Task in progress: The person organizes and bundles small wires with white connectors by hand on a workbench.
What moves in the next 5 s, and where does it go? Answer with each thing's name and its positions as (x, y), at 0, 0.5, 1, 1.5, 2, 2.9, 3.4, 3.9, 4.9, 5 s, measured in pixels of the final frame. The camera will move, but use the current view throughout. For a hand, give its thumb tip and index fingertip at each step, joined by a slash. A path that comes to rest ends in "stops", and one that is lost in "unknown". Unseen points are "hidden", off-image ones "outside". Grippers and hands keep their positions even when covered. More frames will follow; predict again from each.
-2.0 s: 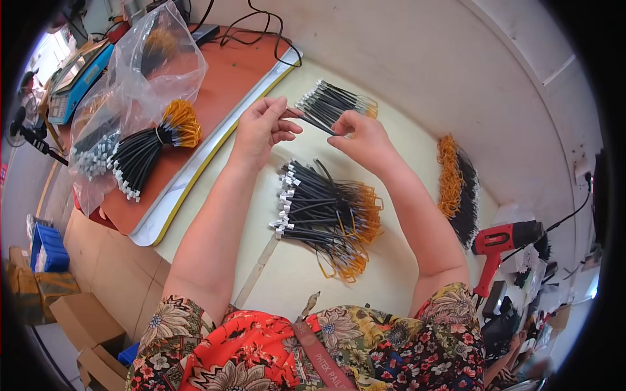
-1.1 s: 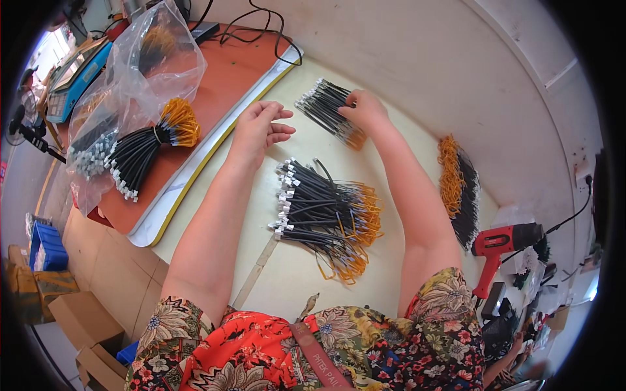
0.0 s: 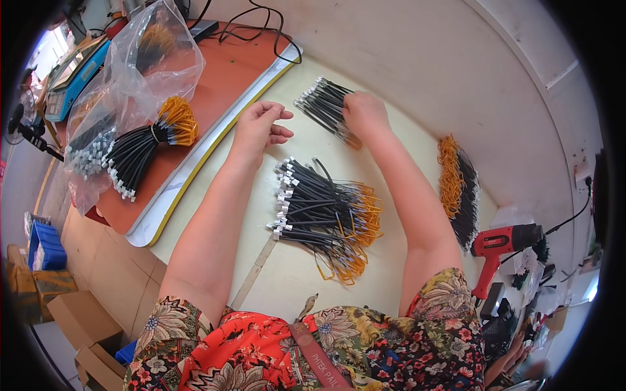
black-sleeved wire with white connector and orange loop: hidden hidden hidden hidden (319, 126) (318, 130) (319, 128) (319, 127) (333, 119) hidden
left hand: (281, 105)/(284, 109) (286, 100)/(292, 99) (280, 98)/(285, 104) (280, 102)/(283, 106) (279, 97)/(288, 96) (278, 94)/(286, 95) (276, 92)/(286, 98) (276, 96)/(283, 97) (271, 98)/(274, 98) (272, 100)/(275, 99)
right hand: (347, 108)/(351, 106) (337, 123)/(341, 119) (338, 124)/(340, 121) (343, 118)/(344, 116) (320, 128)/(323, 129) (319, 133)/(318, 137) (321, 132)/(324, 132) (323, 134)/(325, 132) (348, 116)/(353, 112) (348, 114)/(354, 110)

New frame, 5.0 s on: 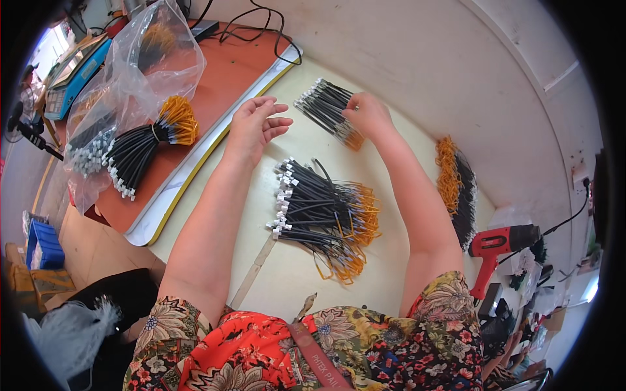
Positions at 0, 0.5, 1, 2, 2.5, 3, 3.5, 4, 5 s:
black-sleeved wire with white connector and orange loop: (331, 185) (330, 180) (341, 157) (317, 140) (317, 134) (319, 134) (321, 131) (325, 125) hidden
left hand: (272, 99)/(275, 99) (272, 100)/(274, 99) (308, 115)/(316, 117) (277, 91)/(280, 91) (283, 93)/(284, 97) (282, 94)/(283, 101) (277, 93)/(285, 102) (269, 98)/(274, 102) (283, 95)/(293, 99)
right hand: (347, 114)/(353, 111) (320, 167)/(332, 165) (330, 133)/(330, 147) (323, 149)/(316, 147) (316, 137)/(320, 136) (321, 141)/(328, 138) (323, 139)/(332, 134) (330, 128)/(335, 124) (336, 143)/(341, 144)

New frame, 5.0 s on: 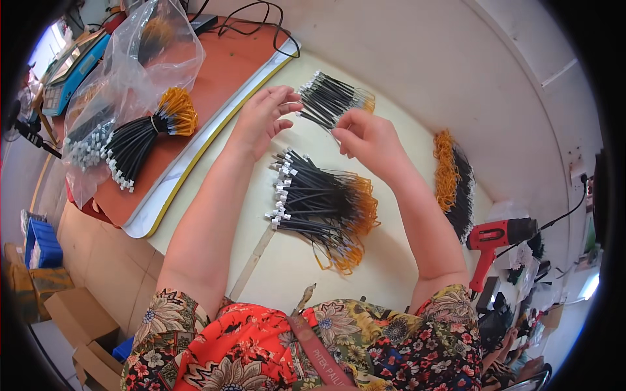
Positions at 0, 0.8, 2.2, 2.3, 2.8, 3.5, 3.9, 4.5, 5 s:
black-sleeved wire with white connector and orange loop: (332, 133) (314, 134) (319, 120) (320, 120) (324, 122) (324, 125) hidden hidden hidden
black-sleeved wire with white connector and orange loop: hidden hidden hidden hidden hidden (326, 169) (331, 129) (323, 135) (320, 121)
left hand: (283, 86)/(293, 90) (272, 81)/(273, 81) (274, 83)/(280, 87) (277, 84)/(282, 88) (266, 88)/(269, 89) (273, 91)/(275, 91) (284, 89)/(290, 93) (276, 85)/(279, 86) (284, 84)/(286, 87)
right hand: (336, 134)/(341, 135) (321, 143)/(318, 147) (321, 127)/(327, 124) (322, 127)/(328, 124) (330, 116)/(337, 115) (331, 169)/(334, 166) (337, 136)/(338, 138) (330, 145)/(330, 148) (318, 129)/(323, 126)

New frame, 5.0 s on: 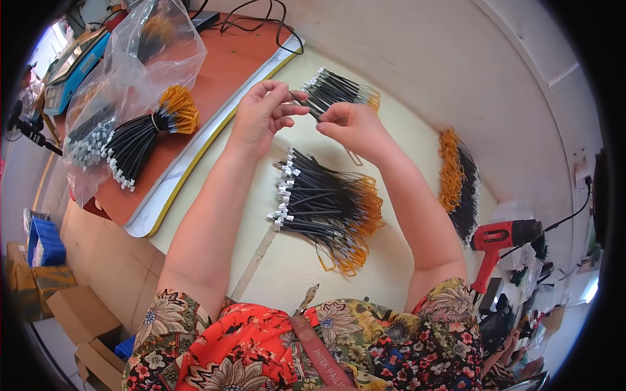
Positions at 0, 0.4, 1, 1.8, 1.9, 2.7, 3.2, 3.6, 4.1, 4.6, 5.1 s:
black-sleeved wire with white connector and orange loop: hidden hidden hidden hidden hidden (333, 153) (327, 133) (319, 137) (321, 134) (317, 126) (318, 124)
left hand: (284, 83)/(286, 86) (282, 85)/(285, 89) (283, 88)/(288, 90) (271, 90)/(273, 90) (271, 90)/(272, 90) (269, 109)/(272, 107) (287, 95)/(295, 91) (277, 91)/(285, 85) (278, 91)/(285, 90) (279, 91)/(282, 94) (275, 90)/(281, 95)
right hand: (319, 129)/(324, 125) (322, 130)/(329, 126) (326, 128)/(333, 122) (335, 106)/(341, 104) (335, 110)/(341, 108) (339, 159)/(340, 158) (328, 132)/(327, 139) (326, 145)/(321, 154) (322, 128)/(319, 138) (316, 130)/(322, 127) (318, 130)/(325, 127)

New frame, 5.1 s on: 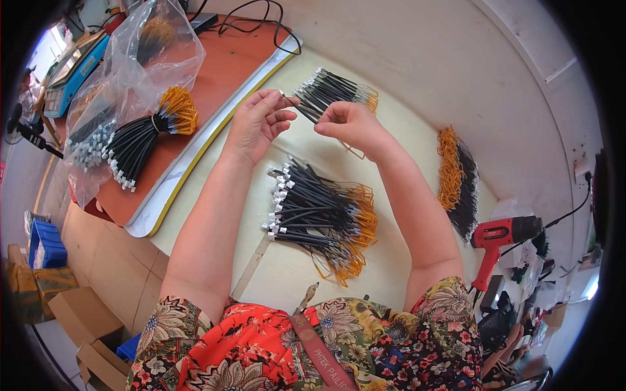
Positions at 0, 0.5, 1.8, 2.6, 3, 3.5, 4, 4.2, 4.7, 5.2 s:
black-sleeved wire with white connector and orange loop: hidden hidden (331, 135) (316, 138) (316, 131) (316, 128) stops
left hand: (275, 90)/(281, 94) (274, 91)/(279, 93) (286, 97)/(295, 99) (275, 89)/(283, 87) (278, 90)/(285, 90) (274, 88)/(281, 95) (274, 87)/(280, 96) (275, 88)/(282, 96) (266, 90)/(271, 93) (264, 92)/(267, 96)
right hand: (318, 129)/(324, 126) (324, 124)/(329, 122) (337, 138)/(341, 135) (319, 144)/(316, 153) (318, 130)/(314, 140) (317, 134)/(323, 132) (320, 134)/(325, 132) (322, 133)/(327, 130) (334, 117)/(339, 115) (322, 162)/(329, 160)

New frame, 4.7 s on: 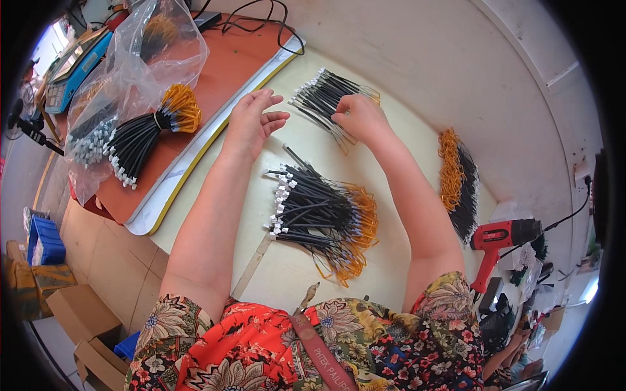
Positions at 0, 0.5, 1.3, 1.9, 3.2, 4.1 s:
black-sleeved wire with white connector and orange loop: hidden hidden (329, 137) (321, 139) (323, 126) (323, 125)
left hand: (269, 90)/(274, 92) (267, 92)/(270, 95) (293, 94)/(305, 97) (285, 90)/(294, 92) (282, 87)/(293, 95) (271, 93)/(275, 96)
right hand: (336, 117)/(342, 116) (324, 162)/(331, 161) (333, 140)/(333, 138) (327, 152)/(327, 161) (326, 134)/(332, 134) (320, 163)/(323, 161)

